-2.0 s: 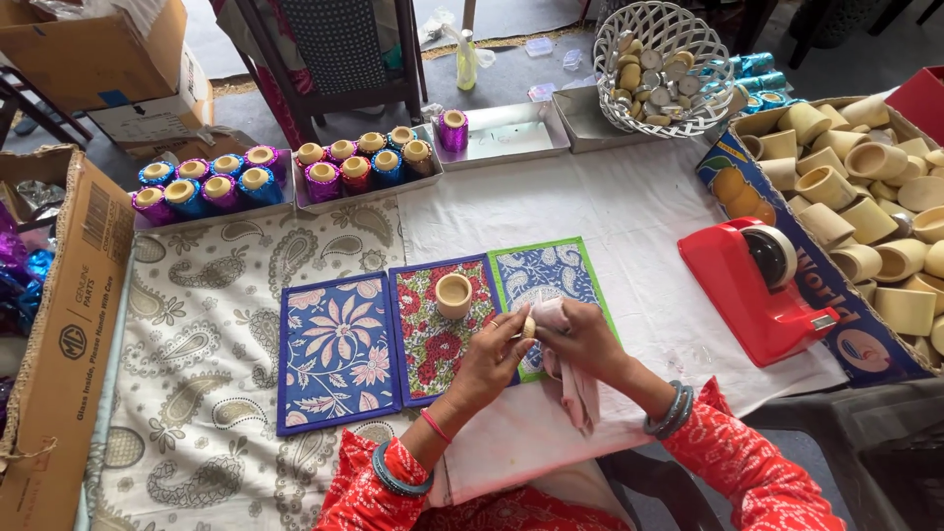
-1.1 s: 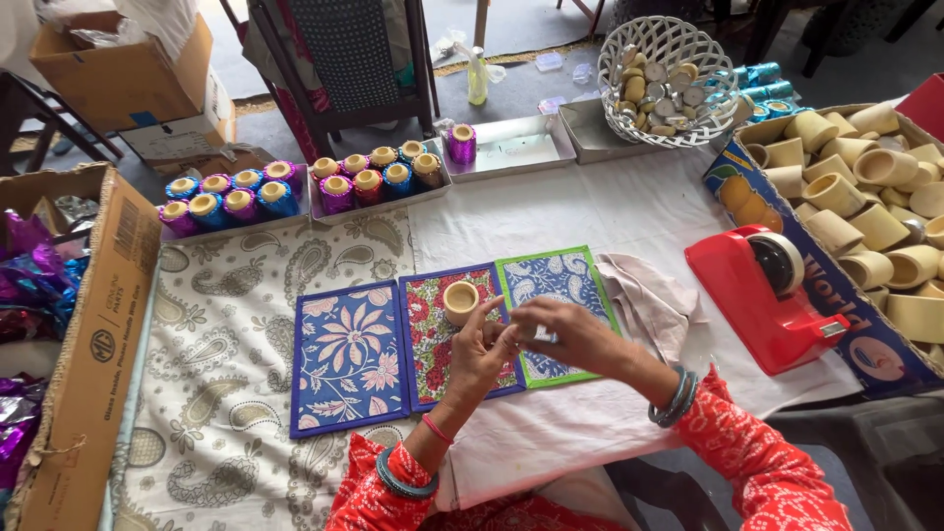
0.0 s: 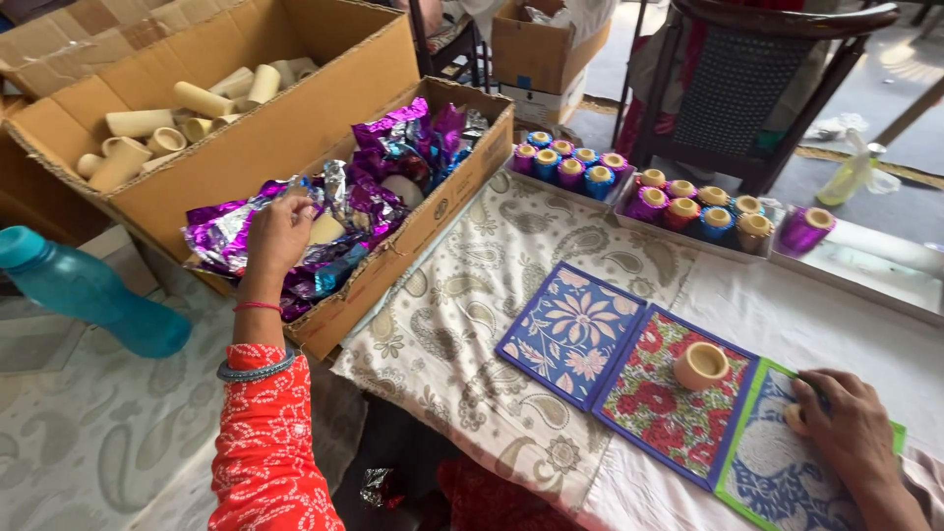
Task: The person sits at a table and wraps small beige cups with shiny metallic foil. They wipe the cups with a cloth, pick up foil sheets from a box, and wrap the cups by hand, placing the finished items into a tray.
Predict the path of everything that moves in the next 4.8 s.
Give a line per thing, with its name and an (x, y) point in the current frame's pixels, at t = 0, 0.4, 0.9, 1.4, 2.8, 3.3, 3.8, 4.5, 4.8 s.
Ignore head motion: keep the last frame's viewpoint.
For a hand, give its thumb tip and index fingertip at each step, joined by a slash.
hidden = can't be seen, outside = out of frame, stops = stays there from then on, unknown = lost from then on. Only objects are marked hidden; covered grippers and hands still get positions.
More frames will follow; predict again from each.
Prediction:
large purple and silver foil sheet: (327, 189) (327, 189) (327, 189) (344, 186) (367, 151) (351, 135) stops
left hand: (315, 207)/(312, 203) (325, 246)/(317, 233) (336, 261)/(333, 260) (355, 189)/(336, 188) (377, 189)/(352, 184) (321, 171)/(315, 172) (414, 173)/(416, 170) (401, 151)/(400, 155) (422, 139)/(421, 127)

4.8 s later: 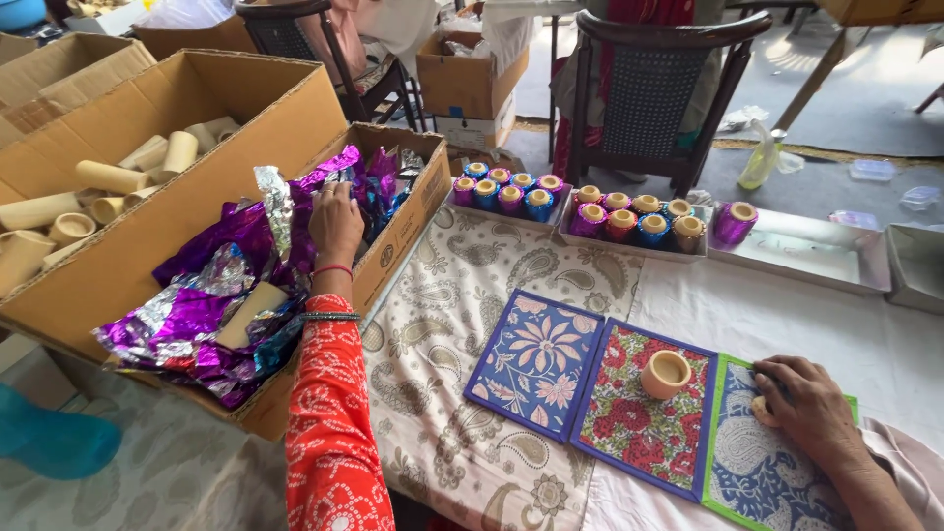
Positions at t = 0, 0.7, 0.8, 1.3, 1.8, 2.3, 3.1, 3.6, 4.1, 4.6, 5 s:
blue and silver foil sheet: hidden hidden hidden (361, 181) (557, 354) (538, 401) (543, 357) (552, 359) (543, 364) (553, 382) (543, 378)
bunch of purple and red foil sheets: hidden hidden hidden (335, 213) (509, 327) (519, 334) (491, 321) (498, 322) (496, 319) (501, 325) (504, 326)
copper foil sheet: hidden hidden hidden hidden (546, 309) (558, 321) (577, 337) (607, 302) (559, 331) (538, 347) (535, 331)
left hand: (351, 196)/(348, 185) (338, 216)/(333, 213) (322, 211)/(316, 214) (302, 204)/(300, 217) (512, 385)/(512, 370) (532, 403)/(517, 367) (503, 348)/(503, 349) (508, 360)/(504, 354) (503, 354)/(504, 347) (525, 360)/(512, 361) (526, 361)/(515, 359)
right hand: (761, 383)/(760, 365) (762, 387)/(762, 370) (761, 386)/(761, 368) (759, 381)/(758, 365) (731, 385)/(735, 358) (551, 378)/(554, 313) (604, 342)/(599, 317) (640, 292)/(632, 275) (588, 336)/(578, 320) (567, 368)/(557, 343) (544, 405)/(544, 354)

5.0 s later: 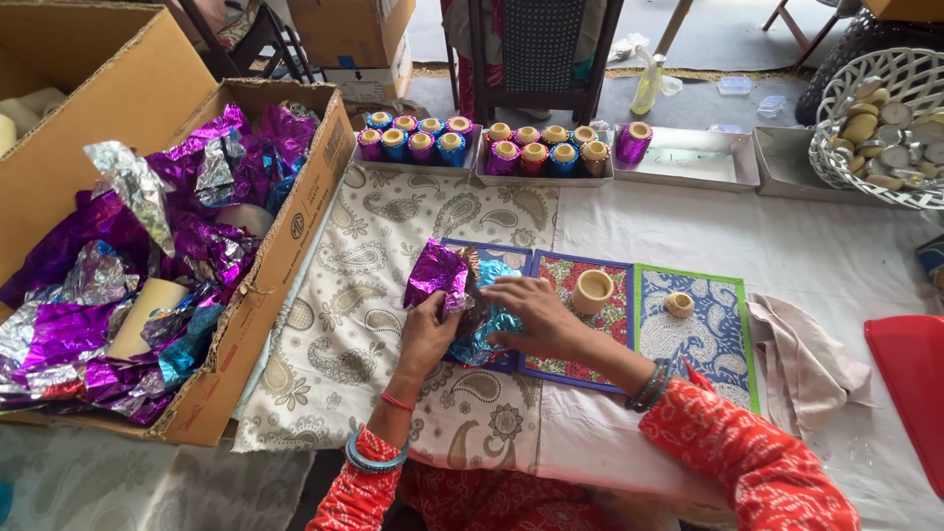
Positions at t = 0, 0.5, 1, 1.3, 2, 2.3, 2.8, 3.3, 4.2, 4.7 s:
blue and silver foil sheet: (484, 317) (489, 322) (490, 309) (488, 310) (588, 254) (668, 203) (687, 229) (672, 248) (661, 264) (654, 266)
bunch of purple and red foil sheets: (438, 276) (438, 275) (443, 276) (444, 278) (502, 292) (488, 287) (208, 134) (109, 250) (112, 214) (108, 209)
copper foil sheet: (469, 274) (477, 278) (484, 277) (489, 282) hidden hidden hidden hidden (144, 222) (128, 205)
left hand: (465, 305)/(454, 306) (467, 313)/(454, 294) (466, 313)/(459, 297) (461, 322)/(456, 298) (524, 359)/(489, 317) (466, 337)/(475, 316) (230, 182)/(213, 170) (164, 250)/(152, 257) (107, 202)/(99, 200) (111, 224)/(87, 200)
right hand: (489, 341)/(482, 293) (492, 365)/(476, 330) (512, 316)/(513, 312) (502, 337)/(495, 311) (622, 234)/(615, 234) (718, 214)/(721, 209) (714, 216)/(706, 226) (703, 238)/(695, 243) (693, 247)/(686, 253) (685, 251)/(680, 257)

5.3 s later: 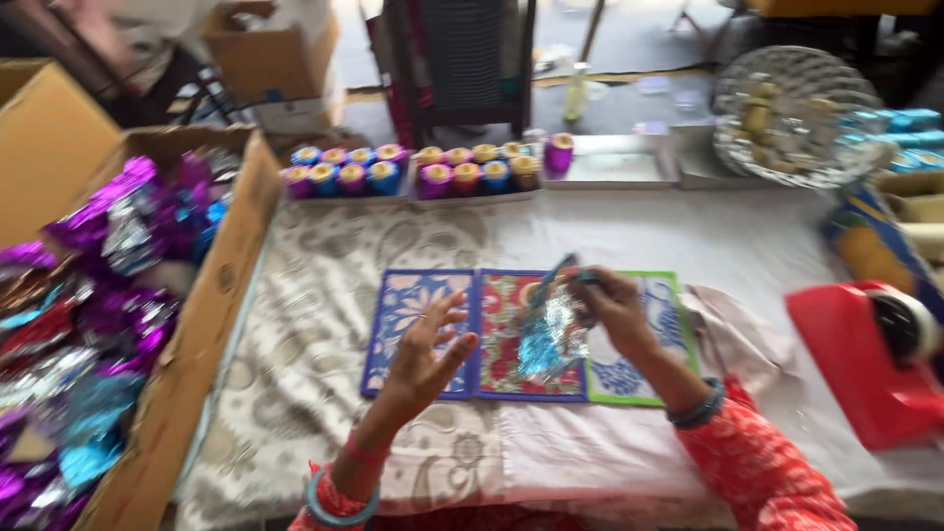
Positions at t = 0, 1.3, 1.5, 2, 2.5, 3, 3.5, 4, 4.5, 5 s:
small beige cup: (534, 298) (534, 298) (534, 298) (534, 298) (534, 298) (534, 298) (534, 298) (534, 298) (534, 298) (553, 299)
blue and silver foil sheet: (550, 327) (546, 323) (542, 331) (532, 347) (529, 323) (522, 332) (502, 323) (532, 356) (537, 368) (406, 301)
left hand: (475, 336)/(464, 293) (508, 322)/(515, 303) (528, 318)/(519, 279) (506, 307)/(507, 311) (494, 300)/(493, 321) (473, 293)/(478, 316) (441, 284)/(447, 307) (484, 298)/(481, 325) (499, 306)/(503, 308) (422, 289)/(422, 284)
right hand: (578, 288)/(571, 285) (574, 286)/(576, 285) (556, 304)/(557, 302) (550, 315)/(549, 303) (558, 305)/(564, 276) (564, 298)/(558, 285) (546, 323)/(542, 325) (540, 327)/(543, 292) (550, 311)/(549, 315) (543, 328)/(546, 272)

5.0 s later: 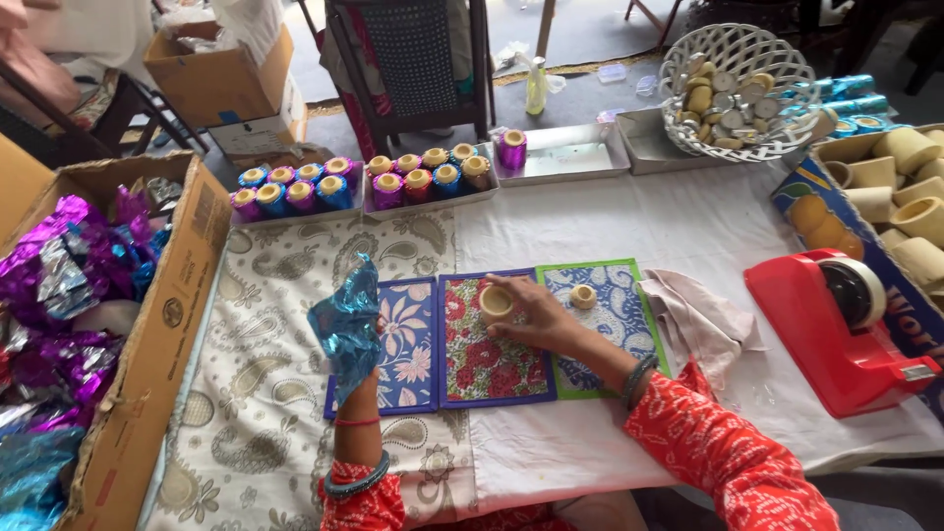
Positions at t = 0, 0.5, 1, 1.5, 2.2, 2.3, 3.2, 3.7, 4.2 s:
small beige cup: (497, 302) (558, 244) (537, 263) (503, 290) (480, 312) (479, 313) (482, 311) (483, 312) (485, 304)
blue and silver foil sheet: (348, 324) (495, 350) (492, 342) (492, 349) (489, 358) (488, 358) (490, 351) (490, 351) (494, 335)
left hand: (363, 310)/(364, 304) (483, 298)/(472, 299) (469, 295)/(463, 293) (466, 296)/(459, 292) (464, 291)/(464, 289) (458, 289)/(463, 287) (492, 326)/(478, 296) (492, 329)/(482, 297) (487, 322)/(479, 286)
right hand: (488, 333)/(485, 277) (585, 217)/(549, 228) (524, 280)/(538, 233) (494, 319)/(499, 272) (488, 335)/(473, 293) (488, 335)/(472, 295) (504, 301)/(499, 274) (506, 298)/(503, 288) (510, 296)/(506, 289)

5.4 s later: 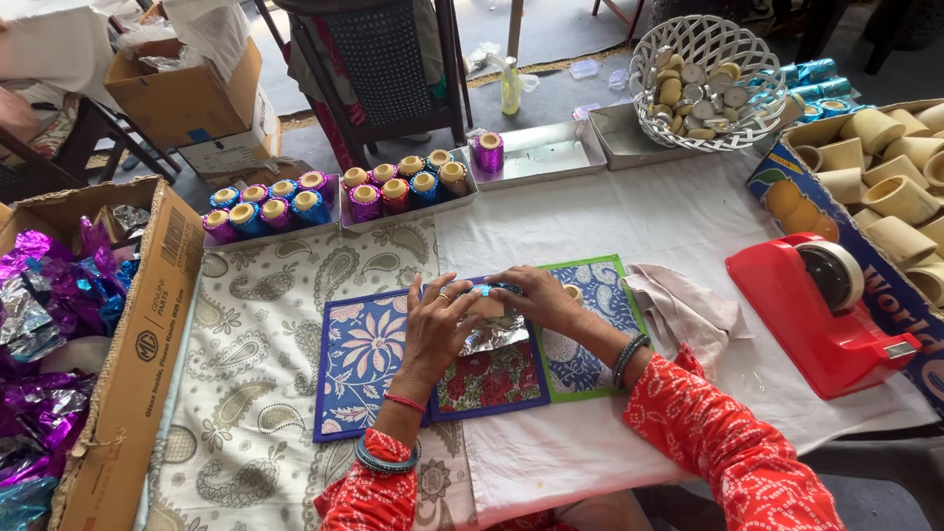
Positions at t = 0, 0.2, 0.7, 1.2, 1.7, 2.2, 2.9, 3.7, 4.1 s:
left hand: (479, 317)/(478, 294) (478, 311)/(476, 288) (497, 318)/(479, 290) (492, 313)/(472, 272) (482, 316)/(480, 283) (478, 305)/(476, 285) (423, 300)/(426, 269) (471, 313)/(461, 310) (468, 310)/(463, 311)
right hand: (493, 298)/(487, 284) (505, 280)/(498, 270) (502, 303)/(489, 286) (502, 289)/(496, 281) (509, 291)/(502, 283) (475, 273)/(475, 263) (476, 289)/(477, 282) stops

